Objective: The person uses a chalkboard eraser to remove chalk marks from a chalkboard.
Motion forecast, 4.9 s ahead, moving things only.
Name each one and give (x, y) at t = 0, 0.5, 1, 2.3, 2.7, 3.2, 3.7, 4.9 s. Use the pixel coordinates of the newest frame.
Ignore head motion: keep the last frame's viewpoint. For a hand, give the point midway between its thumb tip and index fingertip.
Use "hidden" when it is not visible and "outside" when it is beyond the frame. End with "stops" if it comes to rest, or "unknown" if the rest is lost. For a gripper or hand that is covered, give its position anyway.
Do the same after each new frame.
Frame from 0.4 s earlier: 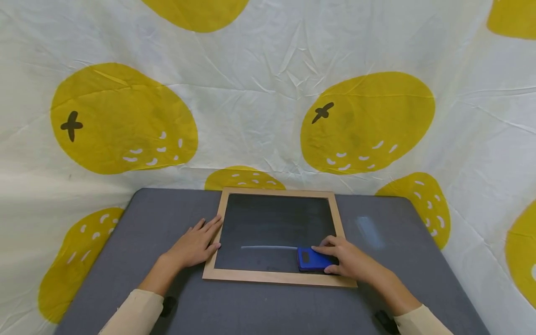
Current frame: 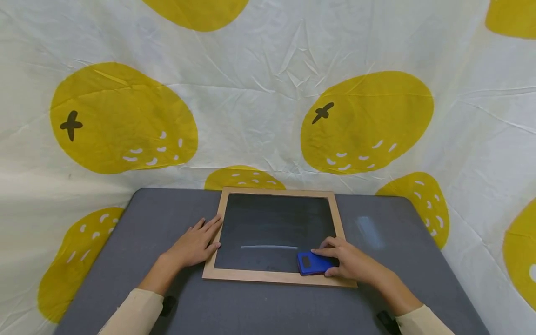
blue chalkboard eraser: (313, 263) (305, 256) (281, 249) (233, 256) (254, 258) (291, 258) (318, 252) (230, 248)
right hand: (323, 264) (313, 257) (289, 251) (242, 260) (262, 261) (301, 260) (327, 255) (238, 250)

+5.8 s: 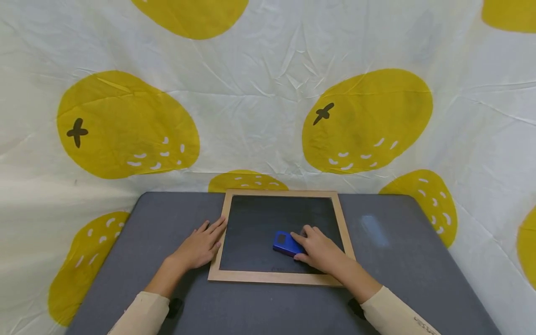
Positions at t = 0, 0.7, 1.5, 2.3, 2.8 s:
blue chalkboard eraser: (288, 245) (321, 241) (348, 220) (379, 223) (375, 225)
right hand: (298, 247) (331, 244) (357, 224) (390, 228) (386, 232)

